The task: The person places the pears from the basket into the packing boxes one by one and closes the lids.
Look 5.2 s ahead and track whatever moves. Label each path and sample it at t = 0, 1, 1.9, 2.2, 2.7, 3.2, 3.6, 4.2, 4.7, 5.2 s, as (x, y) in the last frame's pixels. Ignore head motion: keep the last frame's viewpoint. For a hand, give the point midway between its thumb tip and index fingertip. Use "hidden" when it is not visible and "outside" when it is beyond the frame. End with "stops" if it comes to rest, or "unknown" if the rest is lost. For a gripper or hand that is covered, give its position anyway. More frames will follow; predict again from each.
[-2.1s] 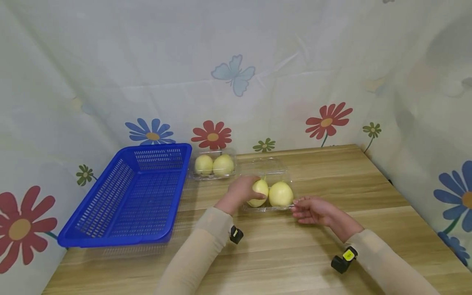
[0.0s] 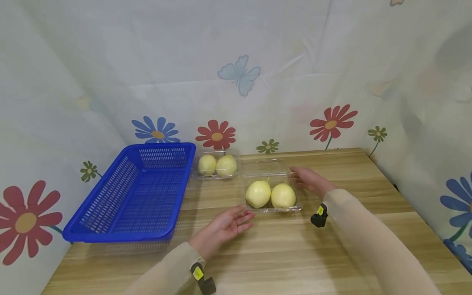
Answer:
left hand: (241, 205) (242, 204) (241, 202) (237, 196) (241, 200) (242, 201) (239, 194) (243, 191) (242, 191) (233, 205)
right hand: (285, 169) (279, 167) (287, 169) (289, 173) (290, 177) (288, 177) (291, 173) (289, 200) stops

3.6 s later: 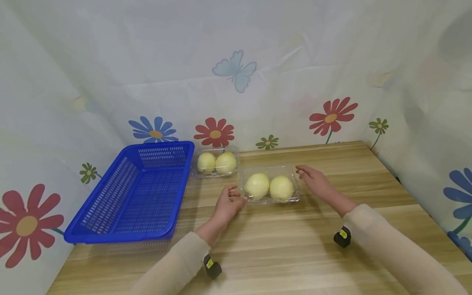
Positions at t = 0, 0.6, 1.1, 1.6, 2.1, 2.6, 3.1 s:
pale yellow pear: (257, 185) (257, 185) (257, 185) (257, 185) (257, 179) (256, 167) (254, 160)
clear plastic clamshell box: (270, 185) (270, 185) (270, 184) (270, 184) (269, 179) (267, 166) hidden
left hand: (239, 192) (243, 189) (242, 188) (233, 203) (220, 208) (218, 211) unknown
right hand: (291, 169) (289, 197) (288, 196) (288, 194) (286, 189) (282, 175) unknown

